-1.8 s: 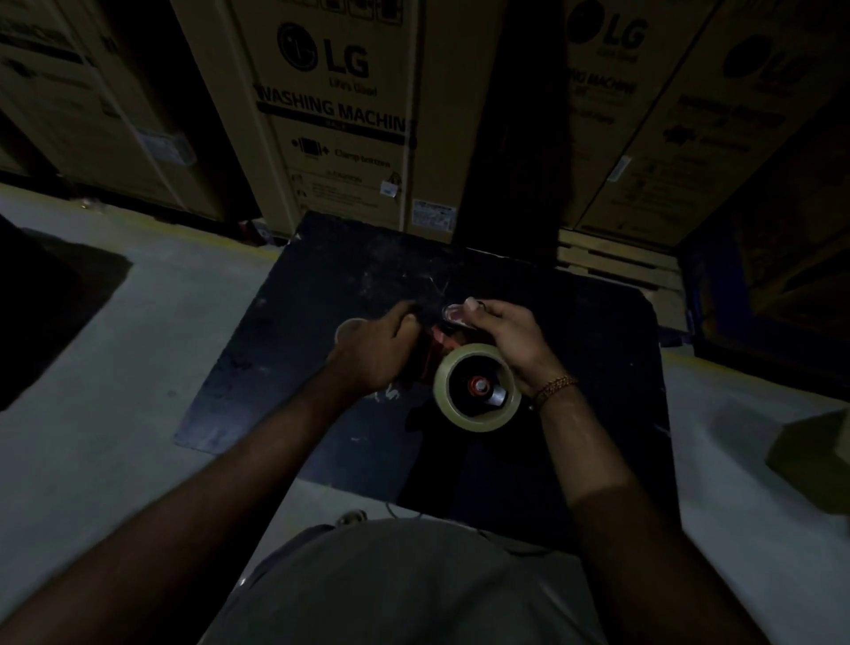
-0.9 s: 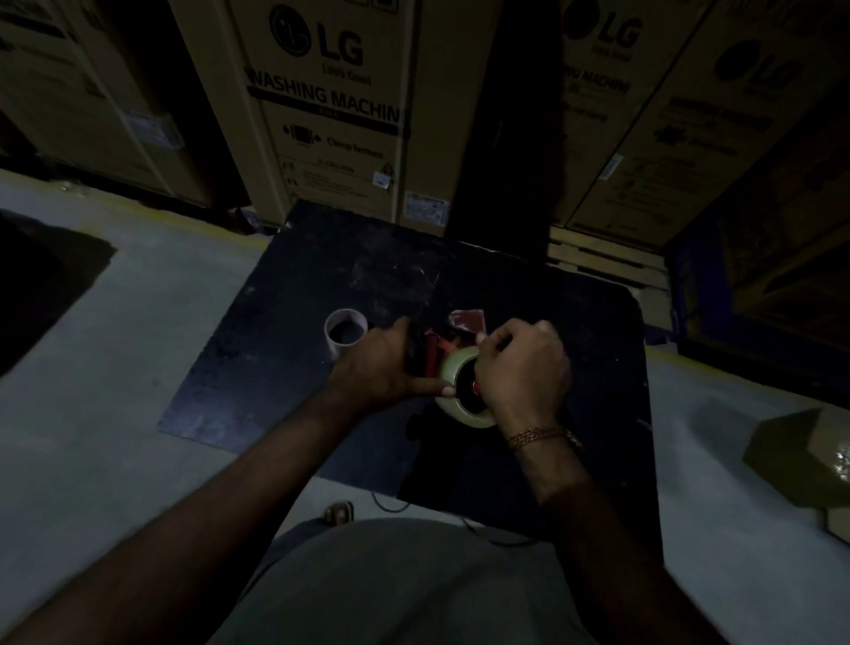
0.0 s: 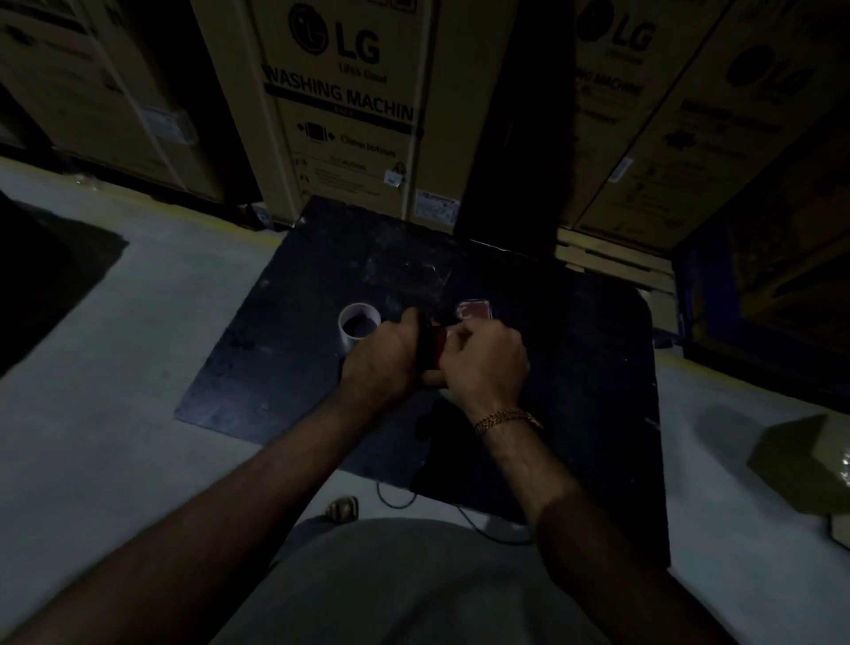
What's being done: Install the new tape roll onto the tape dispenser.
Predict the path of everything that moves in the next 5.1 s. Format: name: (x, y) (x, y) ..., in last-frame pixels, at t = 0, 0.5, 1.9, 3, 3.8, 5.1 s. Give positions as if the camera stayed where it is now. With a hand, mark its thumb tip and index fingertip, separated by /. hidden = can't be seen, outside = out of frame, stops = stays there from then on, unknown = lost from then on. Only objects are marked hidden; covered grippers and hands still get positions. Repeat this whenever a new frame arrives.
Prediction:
red tape dispenser: (436, 343) (423, 350) (423, 368) (414, 379) (415, 377) (434, 337)
clear packing tape roll: (465, 388) (461, 391) (450, 409) (444, 411) (441, 410) (484, 355)
left hand: (439, 369)/(412, 330) (449, 384)/(404, 335) (436, 406)/(397, 349) (426, 413)/(390, 348) (418, 409)/(391, 325) (455, 362)/(437, 351)
right hand: (454, 328)/(448, 336) (437, 330)/(443, 338) (444, 317)/(447, 325) (440, 317)/(441, 326) (454, 307)/(452, 311) (500, 335)/(499, 342)

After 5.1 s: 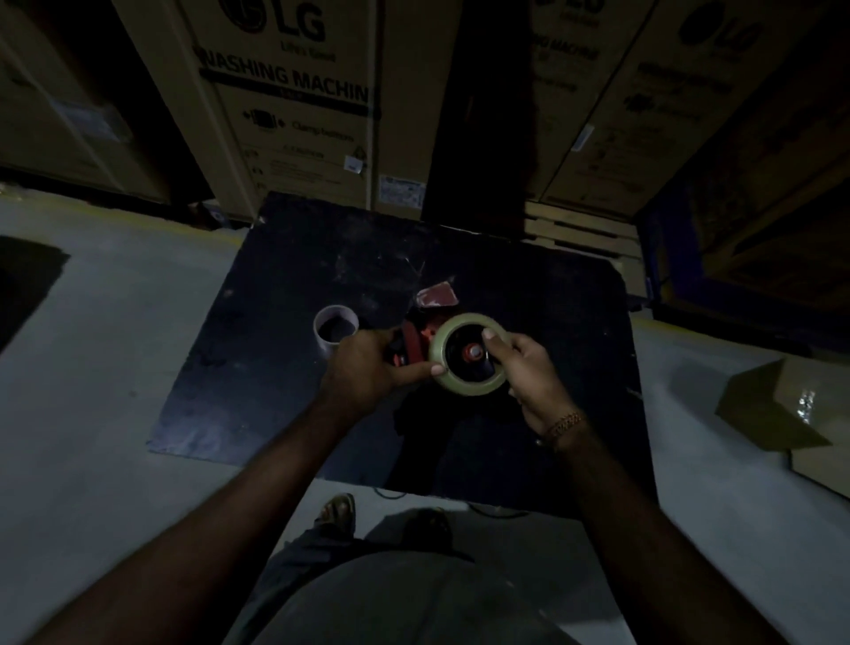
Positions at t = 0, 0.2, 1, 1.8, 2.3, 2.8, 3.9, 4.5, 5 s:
red tape dispenser: (417, 340) (433, 324) (516, 347) (580, 458) (587, 542) (545, 550) (528, 578) stops
clear packing tape roll: (470, 354) (488, 325) (566, 312) (628, 410) (626, 489) (572, 509) (548, 550) (540, 543) (536, 533)
left hand: (442, 366)/(422, 354) (457, 339)/(440, 341) (524, 394)/(517, 391) (505, 471)/(502, 470) (546, 474)/(554, 479) (536, 478)/(540, 464) (540, 487)/(538, 416) stops
right hand: (485, 331)/(484, 336) (498, 333)/(486, 336) (535, 340)/(532, 349) (602, 446)/(568, 464) (608, 535)/(576, 552) (562, 551)/(532, 544) (546, 602)/outside (543, 601)/(534, 641) (537, 585)/(521, 612)

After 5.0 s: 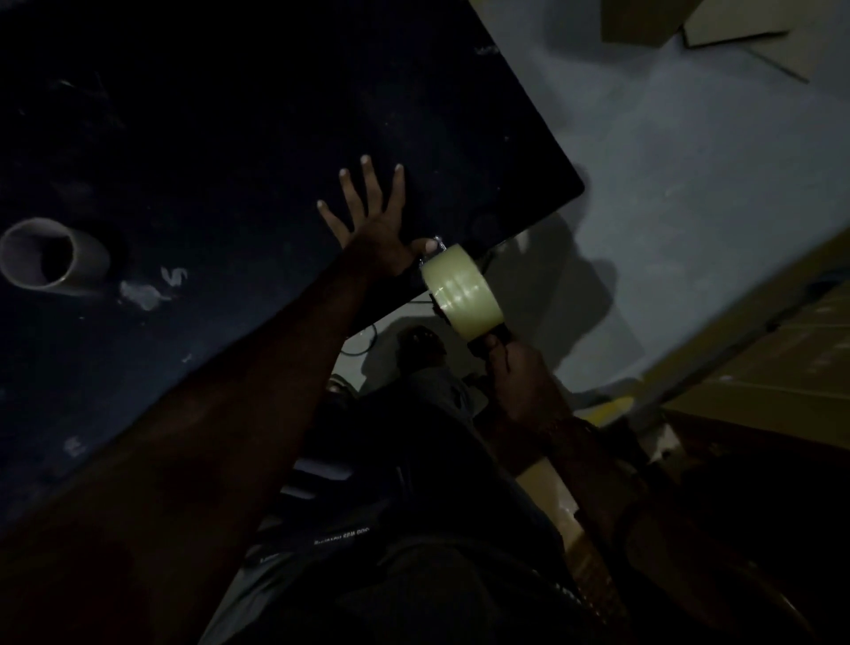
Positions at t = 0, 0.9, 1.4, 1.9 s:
red tape dispenser: (479, 340) (505, 274) (372, 199) (302, 174)
clear packing tape roll: (462, 291) (506, 200) (366, 129) (295, 117)
left hand: (442, 243)/(394, 168) (340, 224)/(326, 212) (220, 183)/(204, 184) (145, 192)/(142, 197)
right hand: (490, 335)/(489, 369) (527, 257)/(498, 292) (369, 211)/(392, 242) (312, 177)/(333, 218)

